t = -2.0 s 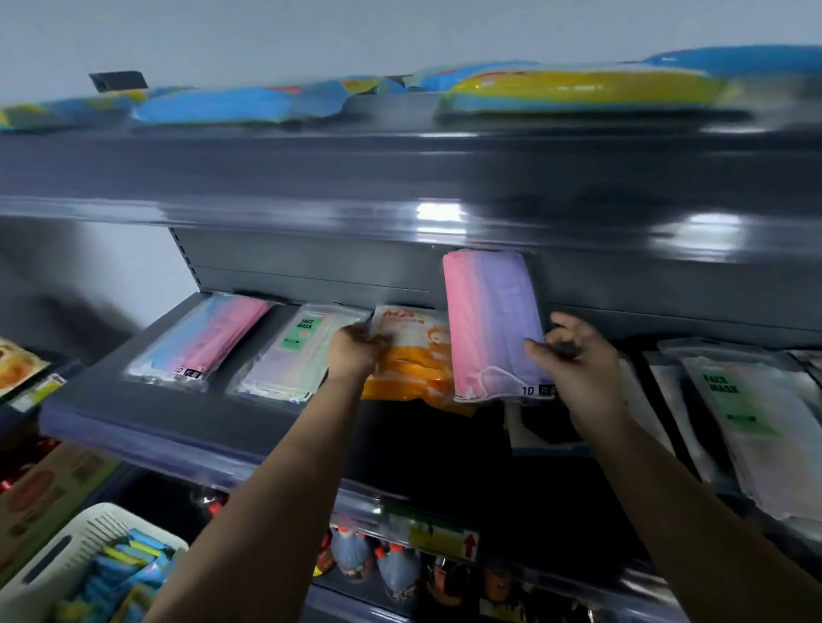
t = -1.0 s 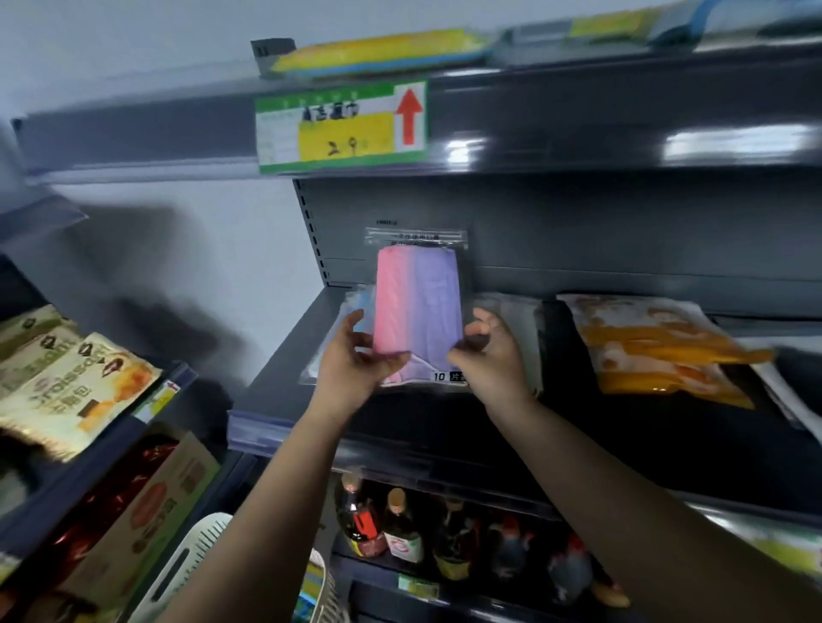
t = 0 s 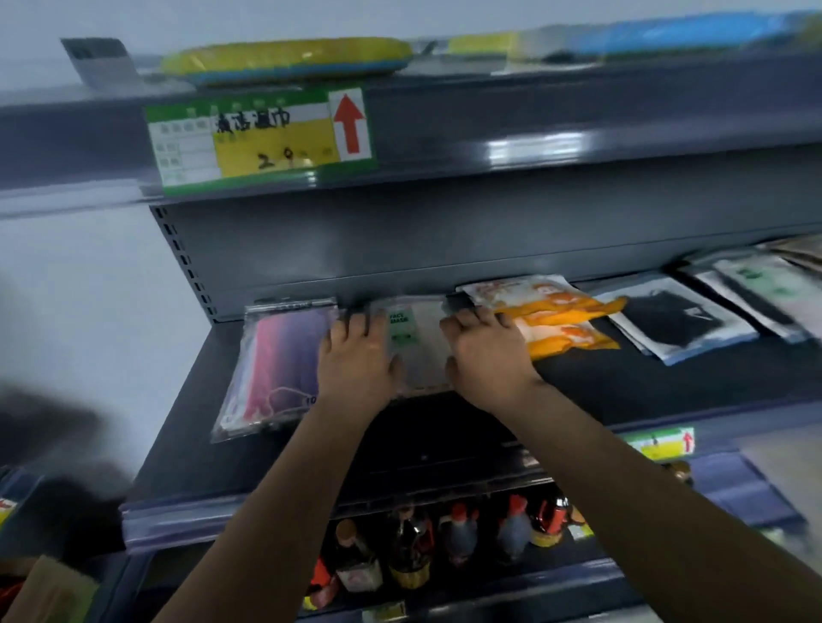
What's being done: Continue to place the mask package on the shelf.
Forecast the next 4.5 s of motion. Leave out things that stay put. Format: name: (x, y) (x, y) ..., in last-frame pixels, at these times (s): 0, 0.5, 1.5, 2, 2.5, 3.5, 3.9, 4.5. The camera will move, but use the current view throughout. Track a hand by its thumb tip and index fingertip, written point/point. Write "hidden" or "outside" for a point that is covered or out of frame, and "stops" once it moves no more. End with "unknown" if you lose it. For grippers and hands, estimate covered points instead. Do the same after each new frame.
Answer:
orange cartoon mask pack: (796, 247) (796, 247) (796, 247) (803, 262) (768, 264) (814, 266) (761, 276) (710, 286)
black mask pack: hidden outside outside outside outside outside outside (666, 313)
left hand: (399, 351)/(378, 304) (646, 327)/(630, 279) outside outside outside outside outside (682, 317)/(631, 328)
right hand: (448, 355)/(444, 318) (678, 341)/(681, 306) outside outside outside outside outside outside

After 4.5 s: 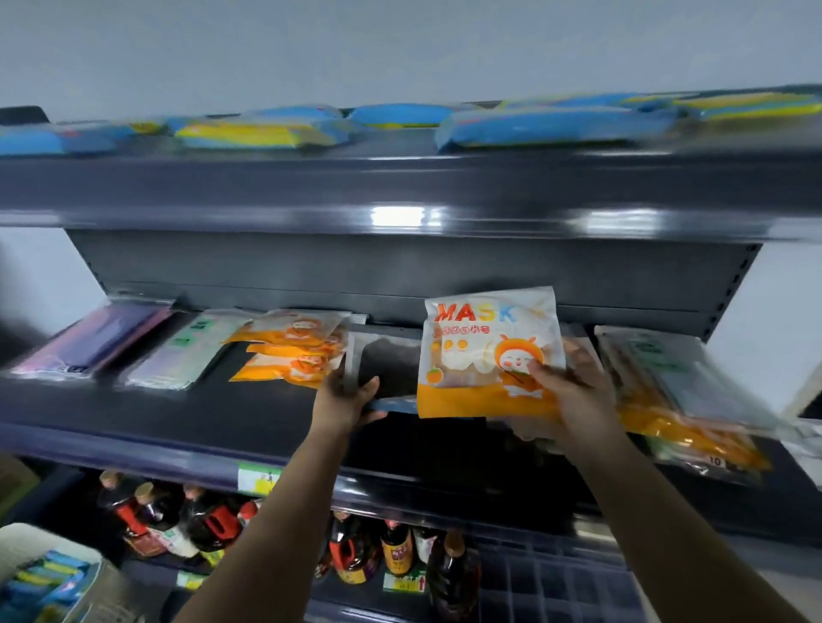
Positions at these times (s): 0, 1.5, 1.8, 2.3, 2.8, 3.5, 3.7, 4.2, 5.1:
orange cartoon mask pack: (491, 355) (314, 314) (319, 332) (298, 326) (307, 326) stops
black mask pack: (389, 367) (423, 368) (423, 368) (397, 369) (407, 370) stops
pastel face mask pack with green label: (539, 383) (539, 383) (539, 383) (539, 383) (539, 383) (546, 385) (545, 382) (567, 390) outside
pastel face mask pack with green label: (674, 376) (674, 376) (674, 376) (674, 376) (674, 376) (662, 374) (659, 377) (666, 355) (351, 493)
left hand: (364, 372)/(348, 374) (266, 320)/(257, 311) (267, 330)/(255, 316) (322, 327)/(323, 300) (514, 408)/(509, 377) (538, 410)/(507, 380) (535, 409)/(509, 376) (543, 397)/(520, 380) outside
right hand: (523, 359)/(540, 339) (309, 329)/(335, 309) (315, 333)/(343, 320) (372, 344)/(394, 320) (610, 419)/(629, 382) (706, 395)/(730, 391) (699, 394)/(741, 389) (714, 385)/(754, 367) (418, 608)/(421, 550)

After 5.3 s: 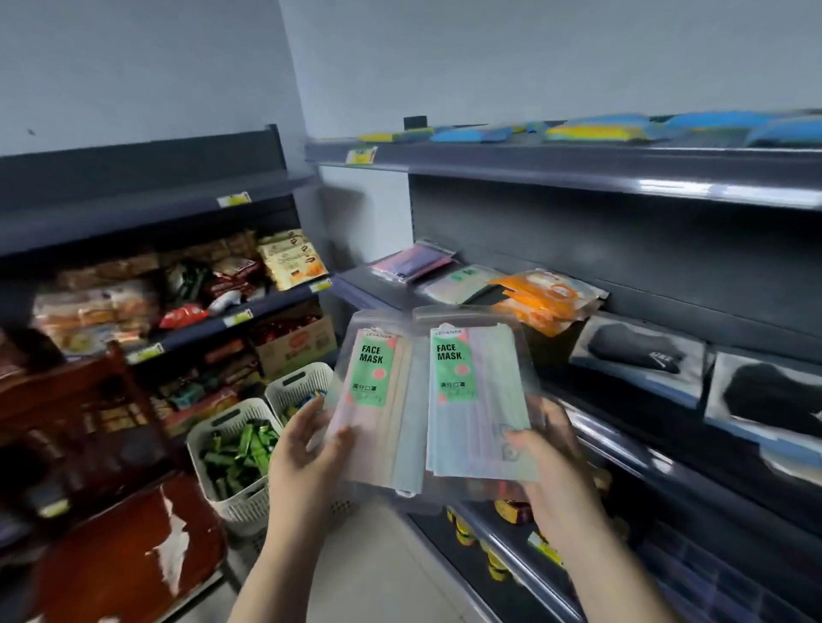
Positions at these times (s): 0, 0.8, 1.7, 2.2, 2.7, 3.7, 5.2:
pastel face mask pack with green label: (383, 405) (264, 344) (366, 267) (383, 253) (405, 249) (458, 274) hidden
pastel face mask pack with green label: (478, 399) (343, 333) (428, 270) (425, 267) (418, 253) hidden hidden
left hand: (347, 424)/(326, 391) (227, 361)/(218, 341) (340, 268)/(338, 257) (356, 250)/(358, 241) (375, 244)/(380, 235) (427, 286)/(432, 284) (763, 414)/(760, 382)
right hand: (503, 435)/(507, 403) (347, 368)/(368, 333) (431, 290)/(464, 277) (417, 287)/(437, 276) (424, 258)/(445, 255) (439, 291)/(458, 273) outside

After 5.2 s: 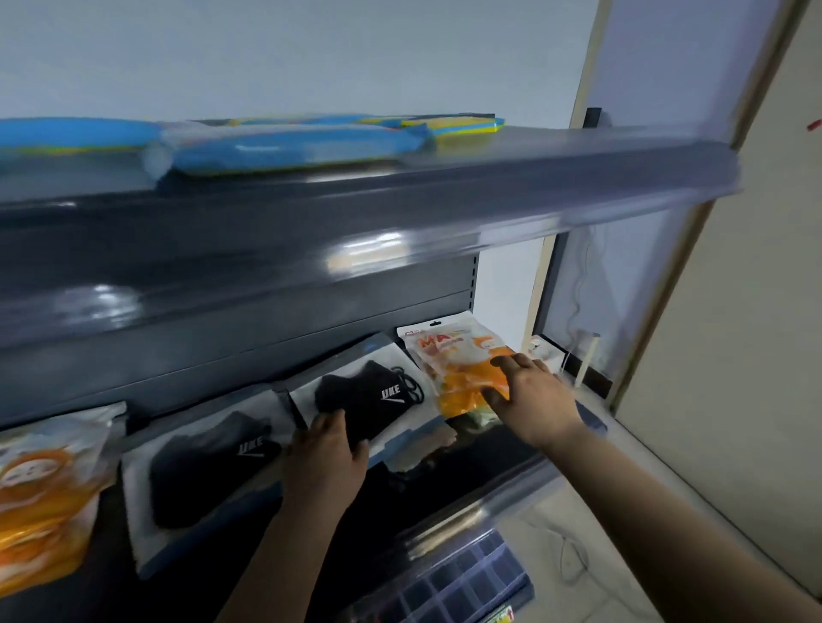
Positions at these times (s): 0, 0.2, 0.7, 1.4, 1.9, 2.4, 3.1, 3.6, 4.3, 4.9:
black mask pack: (366, 398) (366, 398) (370, 394) (303, 465) (234, 461) (221, 459) (220, 450) stops
orange cartoon mask pack: (457, 362) (469, 360) (491, 358) (462, 334) (383, 362) (361, 351) (462, 313) (505, 324) (489, 340) (307, 418)
orange cartoon mask pack: hidden hidden hidden (358, 429) (358, 429) (358, 429) (365, 407) (375, 407) (365, 431) (93, 603)
left hand: (365, 433)/(339, 401) (369, 414)/(337, 387) (376, 418)/(312, 415) (289, 517)/(212, 518) (198, 501)/(130, 490) (259, 468)/(214, 442) (388, 431)/(370, 406) (399, 427)/(336, 413) (356, 449)/(317, 430) outside
right hand: (480, 384)/(489, 354) (488, 363)/(498, 344) (483, 358)/(496, 348) (466, 357)/(464, 321) (401, 381)/(404, 343) (385, 374)/(397, 343) (475, 334)/(488, 310) (517, 339)/(521, 319) (496, 350)/(487, 335) (342, 439)/(342, 393)

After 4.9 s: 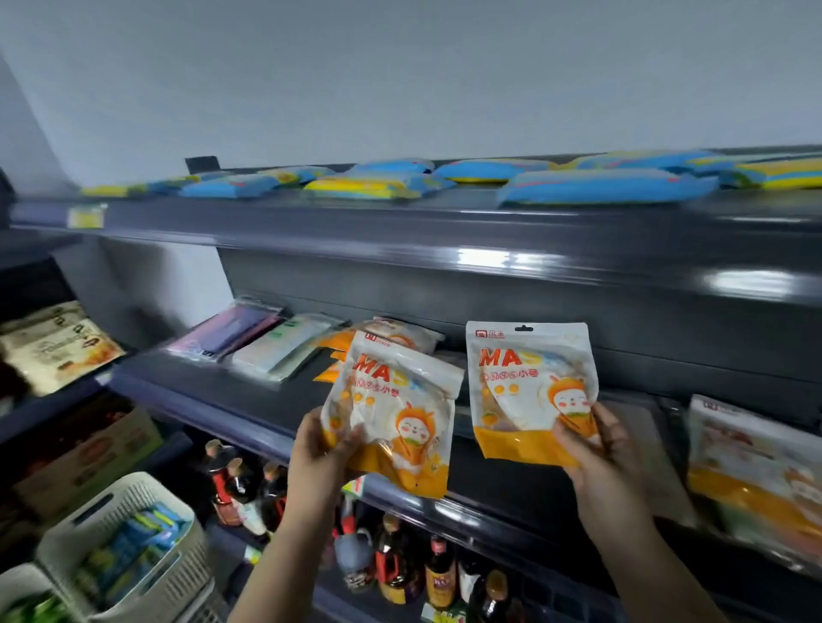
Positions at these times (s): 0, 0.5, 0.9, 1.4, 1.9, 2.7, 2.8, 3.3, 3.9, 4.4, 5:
orange cartoon mask pack: (533, 392) (380, 392) (374, 340) (378, 330) (338, 327) (341, 354) (341, 354) hidden hidden hidden hidden
orange cartoon mask pack: (392, 411) (270, 398) (249, 363) (269, 317) (328, 317) (381, 333) (382, 332) (359, 332) (382, 326) stops
beige face mask pack with green label: (649, 456) (649, 456) (649, 456) (649, 456) (649, 456) (649, 456) (649, 456) (649, 456) (649, 456) (649, 456) (628, 456)
left hand: (359, 426)/(348, 410) (211, 423)/(211, 407) (201, 382)/(197, 366) (228, 327)/(227, 310) (282, 310)/(282, 296) (334, 320)/(345, 325) (338, 317)/(348, 324) (374, 357)/(384, 328) (572, 492)/(574, 442) (640, 475)/(613, 436) (627, 483)/(578, 432)
right hand: (553, 427)/(572, 396) (392, 424)/(422, 396) (383, 360)/(411, 344) (383, 331)/(419, 311) (332, 306)/(363, 305) (371, 344)/(376, 341) (364, 344)/(377, 337) (421, 394)/(451, 367) (703, 581)/(753, 551) (796, 514)/outside (784, 496)/outside

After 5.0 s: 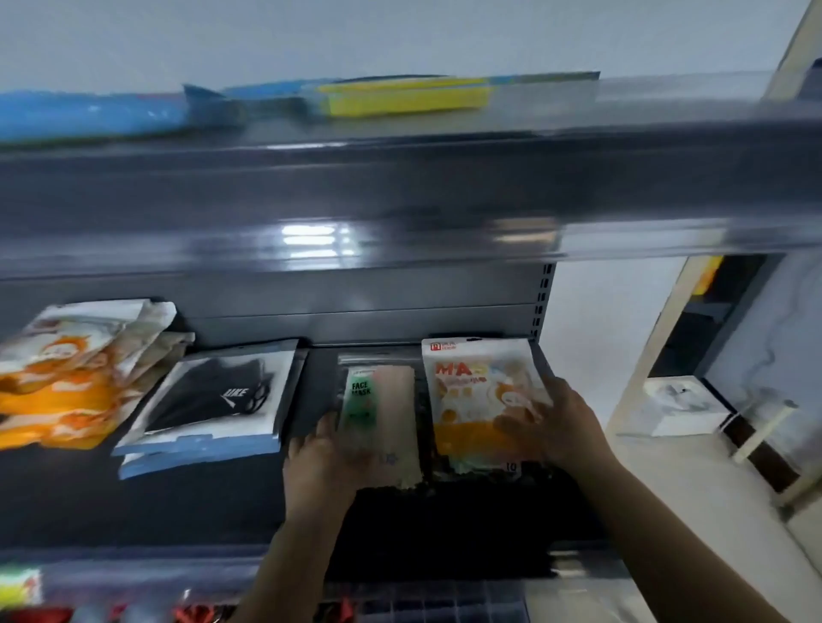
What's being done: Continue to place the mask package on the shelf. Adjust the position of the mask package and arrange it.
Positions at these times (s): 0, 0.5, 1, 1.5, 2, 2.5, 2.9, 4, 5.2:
beige face mask pack with green label: (379, 421) (360, 440) (114, 557) outside outside outside outside outside outside
orange cartoon mask pack: (485, 398) (476, 412) (330, 413) outside outside (51, 333) (77, 333) (49, 337) (49, 337)
left hand: (376, 451)/(332, 411) (337, 469)/(296, 442) outside unknown
right hand: (491, 419)/(530, 380) (512, 443)/(509, 410) (374, 470)/(366, 412) outside outside (31, 370)/(78, 334) (53, 352)/(114, 332) outside (89, 504)/(136, 463)

